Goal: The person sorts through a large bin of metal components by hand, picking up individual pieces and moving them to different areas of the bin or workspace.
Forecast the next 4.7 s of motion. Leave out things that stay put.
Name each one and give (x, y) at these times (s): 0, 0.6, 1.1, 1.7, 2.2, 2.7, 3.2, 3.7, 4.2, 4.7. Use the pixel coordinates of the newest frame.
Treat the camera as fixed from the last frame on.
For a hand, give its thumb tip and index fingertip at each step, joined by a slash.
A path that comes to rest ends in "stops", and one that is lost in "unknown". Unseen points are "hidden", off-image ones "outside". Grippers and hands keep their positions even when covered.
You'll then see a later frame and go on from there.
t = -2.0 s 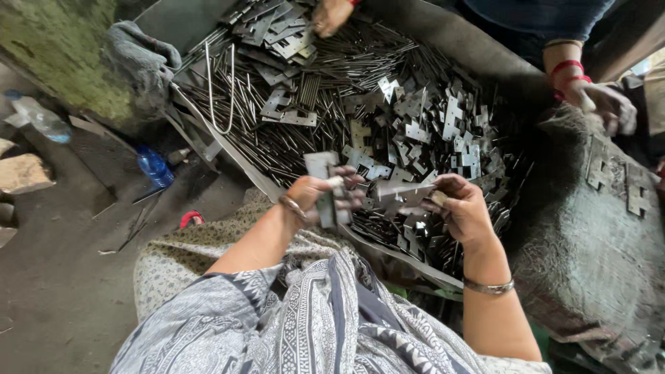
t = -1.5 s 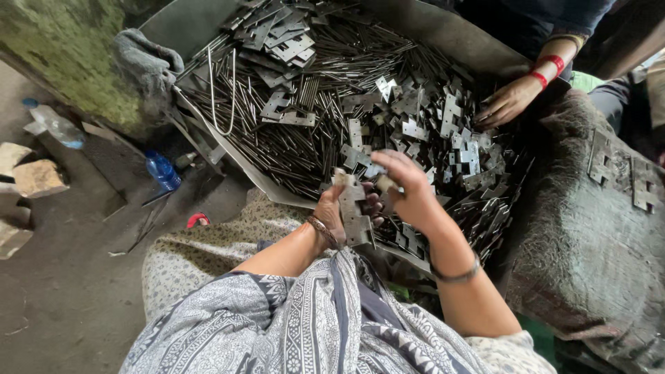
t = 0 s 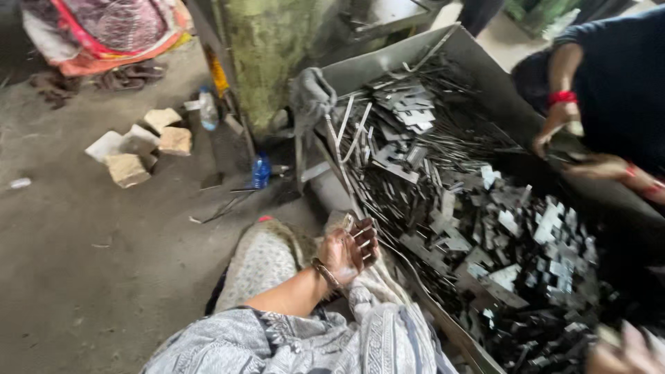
U-shaped metal tongs: (351, 131) (353, 141) (376, 130) (415, 129) (446, 97) (414, 119) (410, 150) (425, 132) (439, 146) (472, 233)
left hand: (352, 225)/(371, 224) (295, 226)/(312, 227) (267, 207)/(285, 209) (283, 208)/(299, 209) (273, 204)/(290, 202) (281, 200)/(297, 199) (274, 214)/(288, 209) (275, 221)/(291, 216) (278, 221)/(288, 217) (274, 216)/(285, 214)
right hand: (609, 344)/(638, 337) (338, 170)/(365, 157) (365, 163)/(373, 160) (409, 151)/(410, 135) (424, 116)/(432, 129) (410, 155)/(425, 132) (423, 206)/(428, 177) (433, 167)/(442, 141) (453, 184)/(458, 158) (499, 288)/(505, 246)

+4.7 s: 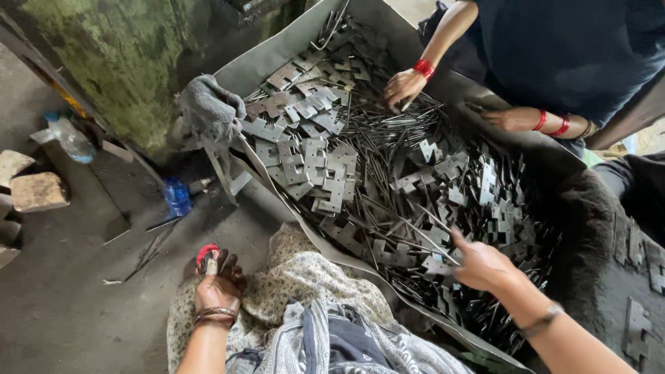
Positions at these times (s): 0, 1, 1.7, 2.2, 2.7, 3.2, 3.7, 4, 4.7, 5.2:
U-shaped metal tongs: (429, 234) (308, 141) (434, 199) (297, 153) (304, 163) (387, 178) (460, 183) (315, 173) (402, 173) (480, 205)
left hand: (212, 261)/(224, 251) (221, 270)/(227, 256) (215, 264)/(224, 254) (212, 270)/(227, 260) (228, 267)/(239, 257) (227, 264)/(233, 254) (225, 265)/(237, 254) (223, 263)/(234, 253) (225, 251)/(234, 242) (251, 208)/(255, 197)
right hand: (463, 271)/(459, 225) (332, 167)/(321, 134) (465, 237)/(452, 189) (312, 173)/(307, 133) (347, 174)/(325, 142) (422, 200)/(403, 160) (487, 224)/(489, 173) (351, 193)/(325, 156) (435, 196)/(420, 162) (471, 253)/(493, 209)

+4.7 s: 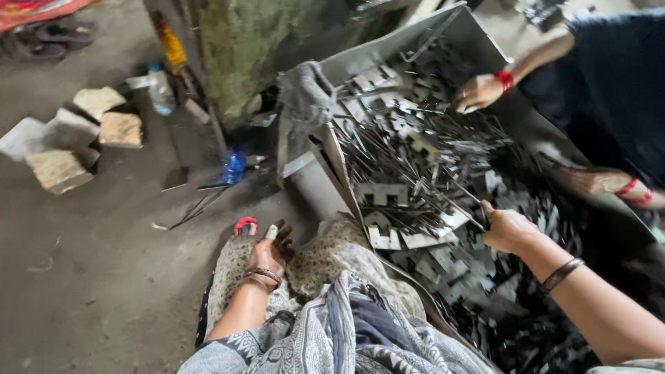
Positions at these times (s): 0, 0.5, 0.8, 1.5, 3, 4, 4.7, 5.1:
U-shaped metal tongs: (464, 203) (546, 258) (460, 212) hidden hidden (369, 181) stops
notched metal hinge plate: hidden hidden hidden hidden (461, 216) (470, 211) (574, 318) outside
notched metal hinge plate: hidden hidden hidden hidden (532, 332) (545, 326) (565, 322) outside
left hand: (272, 227)/(282, 222) (315, 195)/(321, 185) (383, 230)/(386, 219) (374, 210)/(372, 196) (417, 195)/(423, 185) (435, 208)/(440, 209) (465, 302)/(472, 271) (430, 256)/(446, 253)
right hand: (494, 235)/(485, 196) (520, 304)/(556, 266) (456, 264)/(480, 228) (471, 279)/(477, 244) (513, 354)/(508, 327) (511, 328)/(505, 310) (523, 332)/(520, 305) outside

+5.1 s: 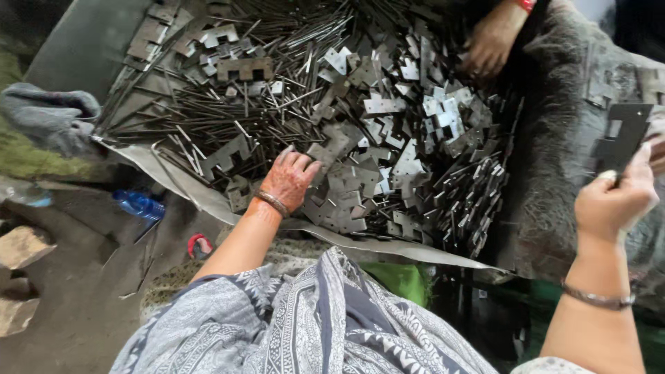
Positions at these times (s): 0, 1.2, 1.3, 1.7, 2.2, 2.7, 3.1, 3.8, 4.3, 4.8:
notched metal hinge plate: (621, 140) (590, 174) (590, 174) (590, 174) (590, 174) (590, 174) hidden hidden hidden hidden
notched metal hinge plate: (625, 142) (600, 183) (600, 183) (600, 183) (600, 183) (600, 183) hidden hidden hidden hidden
notched metal hinge plate: hidden (301, 184) (304, 189) (262, 155) (320, 192) (426, 175) (527, 138) (572, 179) stops
notched metal hinge plate: hidden (404, 174) (413, 176) (461, 168) (344, 199) (431, 178) (530, 142) (577, 182) stops
notched metal hinge plate: hidden hidden hidden hidden hidden hidden hidden (237, 164) (289, 163) (253, 152)
left hand: (305, 178)/(319, 163) (299, 187)/(303, 179) (301, 190)/(303, 180) (278, 166)/(277, 159) (319, 177)/(330, 166) (315, 197)/(282, 178) (300, 208)/(267, 174) (225, 151)/(239, 127) (294, 163)/(295, 157) (271, 150)/(265, 150)
right hand: (603, 173)/(628, 148) (419, 181)/(417, 165) (431, 176)/(434, 159) (480, 182)/(475, 165) (371, 215)/(369, 186) (440, 195)/(433, 167) (524, 179)/(530, 152) (416, 218)/(411, 194) (409, 223)/(396, 193) (406, 177)/(397, 154)

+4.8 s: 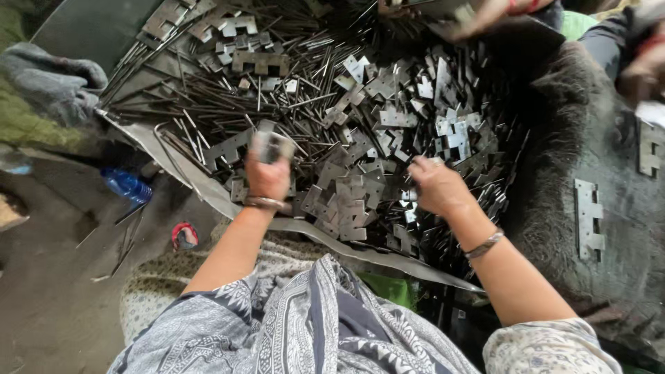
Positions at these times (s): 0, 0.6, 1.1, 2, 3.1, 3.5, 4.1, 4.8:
notched metal hinge plate: (270, 145) (303, 197) (357, 204) (600, 212) hidden hidden hidden hidden
notched metal hinge plate: (418, 185) (437, 193) (364, 210) (604, 216) hidden hidden hidden hidden
notched metal hinge plate: hidden hidden hidden hidden (278, 171) (254, 142) (369, 186) (618, 201)
notched metal hinge plate: hidden hidden hidden hidden (442, 169) (436, 224) (378, 195) (622, 205)
left hand: (288, 146)/(282, 145) (315, 179)/(318, 170) (360, 192)/(372, 185) (295, 180)/(296, 178) (261, 170)/(271, 164) (277, 147)/(280, 142) (373, 192)/(377, 185) (353, 194)/(336, 170)
right hand: (417, 189)/(411, 166) (450, 203)/(455, 191) (381, 240)/(367, 214) (586, 211)/(610, 208) (446, 174)/(454, 153) (451, 221)/(451, 201) (389, 217)/(389, 190) (588, 224)/(623, 215)

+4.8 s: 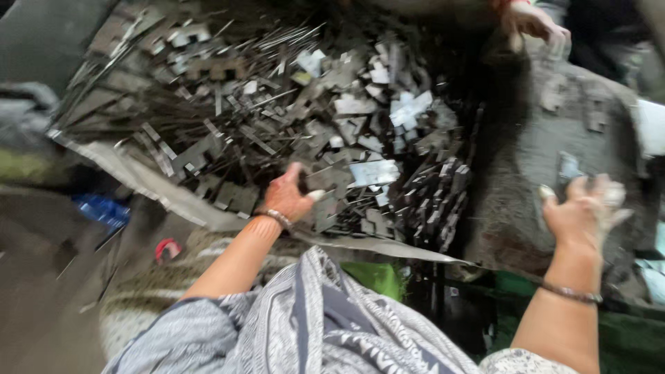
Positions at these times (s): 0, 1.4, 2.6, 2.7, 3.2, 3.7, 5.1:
notched metal hinge plate: hidden (197, 142) (278, 199) (302, 207) (396, 171) (549, 186) (539, 203)
notched metal hinge plate: hidden (387, 217) (375, 194) (353, 188) (401, 173) (554, 188) (545, 205)
left hand: (321, 196)/(301, 174) (215, 174)/(203, 154) (302, 193)/(309, 174) (313, 193)/(328, 179) (276, 208)/(272, 192) (237, 205)/(248, 192) (260, 173)/(264, 169)
right hand: (546, 195)/(575, 182) (404, 214)/(388, 201) (378, 184)/(382, 155) (357, 196)/(364, 154) (427, 185)/(419, 163) (547, 197)/(567, 178) (384, 219)/(386, 205)

